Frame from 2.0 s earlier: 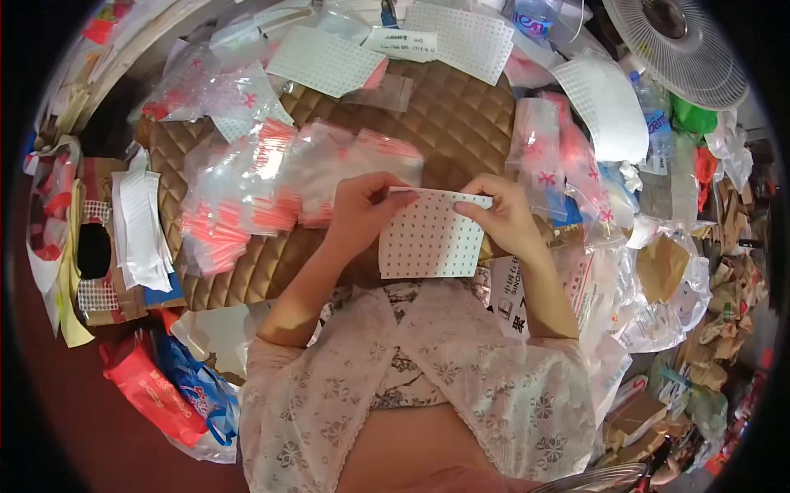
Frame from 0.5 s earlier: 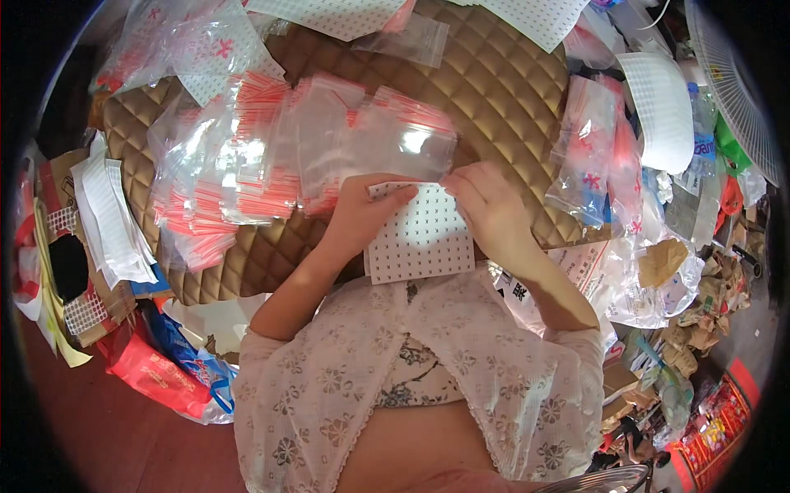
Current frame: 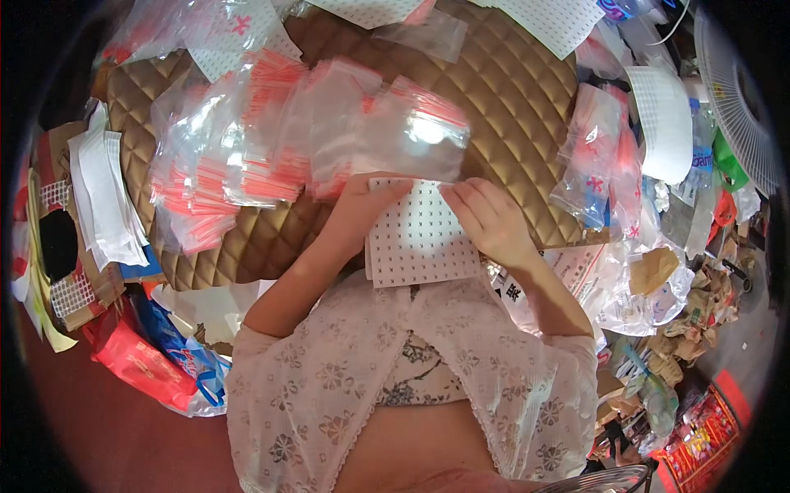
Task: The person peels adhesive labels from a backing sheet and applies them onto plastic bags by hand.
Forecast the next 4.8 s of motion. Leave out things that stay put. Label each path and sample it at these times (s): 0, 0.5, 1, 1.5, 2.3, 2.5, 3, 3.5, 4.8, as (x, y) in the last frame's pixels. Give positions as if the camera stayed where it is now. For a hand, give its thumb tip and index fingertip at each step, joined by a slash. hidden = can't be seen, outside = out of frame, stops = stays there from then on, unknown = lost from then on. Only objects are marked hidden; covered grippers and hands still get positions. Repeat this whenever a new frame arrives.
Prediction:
folded white sheet of small round labels: (422, 234) (446, 237) (464, 235) (471, 236) (466, 241) (458, 232) (455, 237) (454, 230) (443, 242)
small clear zip bag: (430, 133) (433, 132) (498, 149) (514, 148) (543, 146) stops
left hand: (409, 184)/(418, 182) (433, 201)/(441, 180) (448, 208)/(463, 184) (456, 208)/(481, 186) (448, 215)/(467, 194) (444, 206)/(445, 191) (438, 190)/(442, 192) (447, 187)/(429, 200) (440, 184)/(448, 201)
right hand: (465, 215)/(450, 188) (458, 147)/(460, 131) (501, 148)/(515, 125) (471, 147)/(475, 129) (470, 146)/(478, 131) (475, 172)/(478, 156) (468, 206)/(472, 192) (467, 195)/(468, 182) (468, 226)/(451, 199)

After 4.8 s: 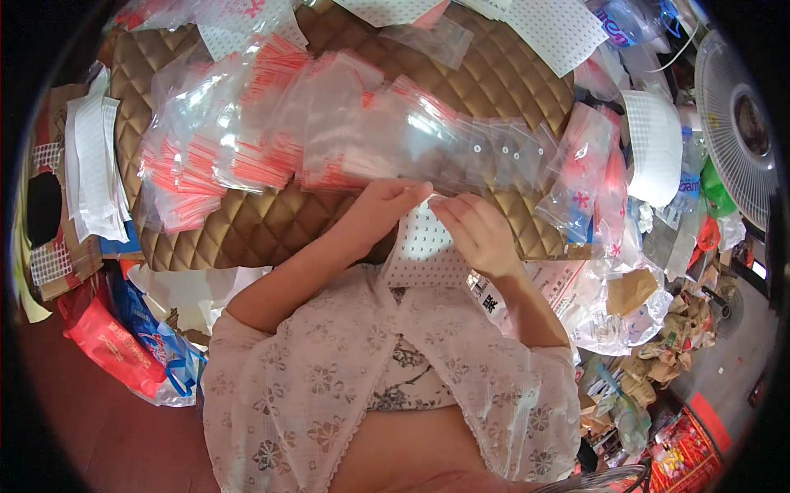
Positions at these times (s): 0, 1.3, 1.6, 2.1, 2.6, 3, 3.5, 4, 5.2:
folded white sheet of small round labels: (427, 243) (453, 248) (453, 247) (446, 234) (441, 241) (440, 244) (444, 241) (451, 239) (434, 235)
left hand: (429, 185)/(435, 203) (431, 215)/(454, 194) (429, 215)/(454, 194) (420, 203)/(433, 184) (430, 191)/(438, 195) (423, 189)/(432, 207) (420, 193)/(413, 193) (429, 193)/(430, 183) (435, 201)/(435, 194)
right hand: (453, 230)/(439, 201) (480, 144)/(485, 131) (465, 145)/(471, 130) (447, 148)/(456, 131) (443, 200)/(441, 180) (452, 216)/(439, 193) (456, 155)/(459, 148) (439, 145)/(449, 127) (472, 201)/(475, 196)

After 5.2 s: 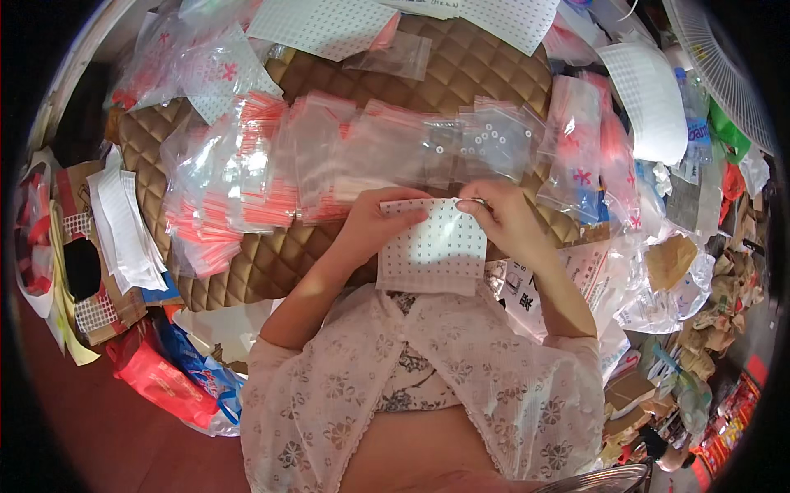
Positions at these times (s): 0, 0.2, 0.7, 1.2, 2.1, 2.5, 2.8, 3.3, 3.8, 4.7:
folded white sheet of small round labels: (432, 245) (427, 247) (419, 254) (405, 255) (430, 240) (431, 243) (435, 244) (432, 243) (418, 240) (429, 237)
left hand: (426, 212)/(426, 206) (426, 211)/(429, 202) (415, 209)/(418, 206) (382, 206)/(400, 208) (414, 214)/(425, 188) (416, 213)/(426, 189) (418, 215)/(430, 190) (413, 220)/(424, 202) (406, 202)/(417, 210) (408, 203)/(417, 181)
right hand: (463, 205)/(466, 199) (464, 203)/(460, 194) (453, 216)/(451, 207) (453, 240)/(432, 219) (437, 144)/(434, 127) (445, 143)/(443, 123) (428, 159)/(429, 139) (446, 140)/(443, 130) (430, 203)/(422, 194) (422, 148)/(417, 131)

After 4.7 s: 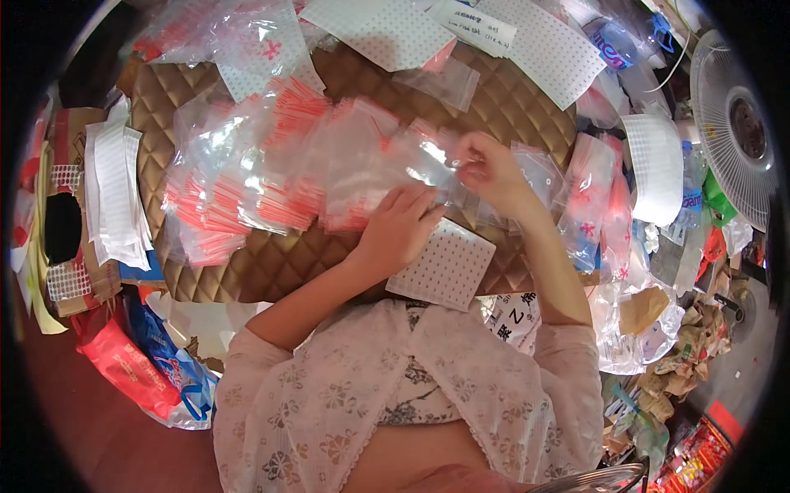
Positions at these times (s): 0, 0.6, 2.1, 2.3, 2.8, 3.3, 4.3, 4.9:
folded white sheet of small round labels: (443, 264) (447, 267) (455, 277) (450, 280) (441, 276) (458, 260) (453, 258) (438, 265)
left hand: (428, 227)/(441, 208) (433, 234)/(446, 211) (442, 232)/(443, 241) (436, 235)/(435, 247) (429, 230)/(432, 244) (432, 231)/(443, 211) (429, 233)/(439, 222) (438, 231)/(437, 221)
right hand: (453, 177)/(454, 161) (469, 163)/(474, 147) (457, 236)/(454, 223) (451, 239)/(450, 228) (444, 242)/(447, 234) (456, 168)/(459, 151) (481, 207)/(486, 190) (480, 239)/(481, 238)

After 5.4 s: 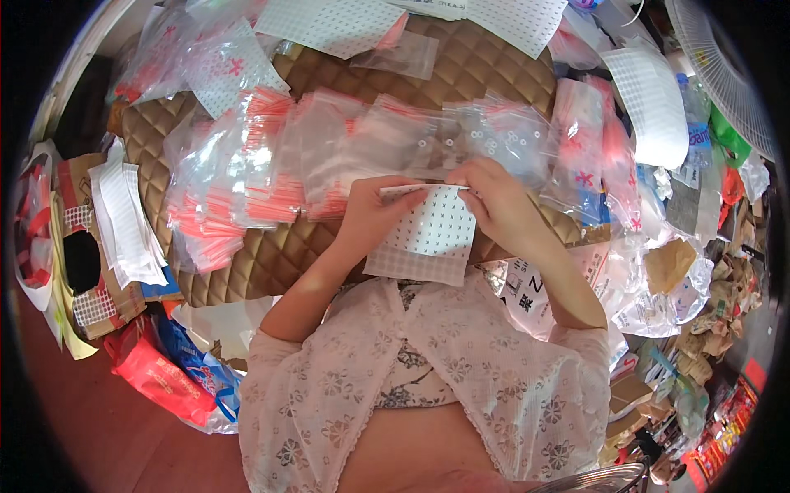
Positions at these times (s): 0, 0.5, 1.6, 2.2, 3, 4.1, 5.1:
folded white sheet of small round labels: (423, 234) (417, 240) (436, 236) (437, 232) (443, 230) (421, 245) (409, 240)
left hand: (422, 196)/(423, 191) (416, 199)/(414, 199) (415, 205)/(425, 180) (413, 206)/(424, 173) (416, 202)/(427, 177) (403, 192)/(406, 206) (394, 197)/(393, 197)
right hand: (464, 196)/(454, 183) (459, 214)/(448, 196) (411, 144)/(406, 123) (437, 131)/(433, 115) (420, 139)/(420, 124) (439, 207)/(414, 189) (427, 216)/(421, 199)

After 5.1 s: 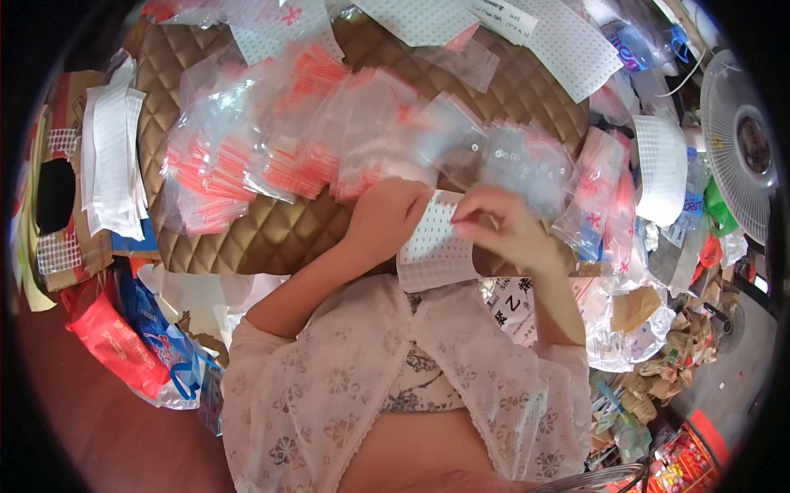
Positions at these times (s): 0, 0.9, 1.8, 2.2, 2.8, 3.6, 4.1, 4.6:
folded white sheet of small round labels: (436, 243) (456, 234) (453, 247) (456, 265) (457, 249) (452, 240) (457, 256) (443, 253)
left hand: (430, 197)/(425, 197) (437, 203)/(452, 180) (442, 215)/(441, 209) (440, 216)/(443, 223) (437, 209)/(449, 191) (423, 197)/(426, 197) (454, 222)/(456, 215) (443, 211)/(446, 204)
right hand: (461, 224)/(460, 207) (481, 136)/(487, 121) (472, 173)/(480, 155) (457, 221)/(459, 213) (466, 143)/(474, 123) (476, 226)/(478, 208) (492, 227)/(493, 223) (486, 209)/(478, 201)

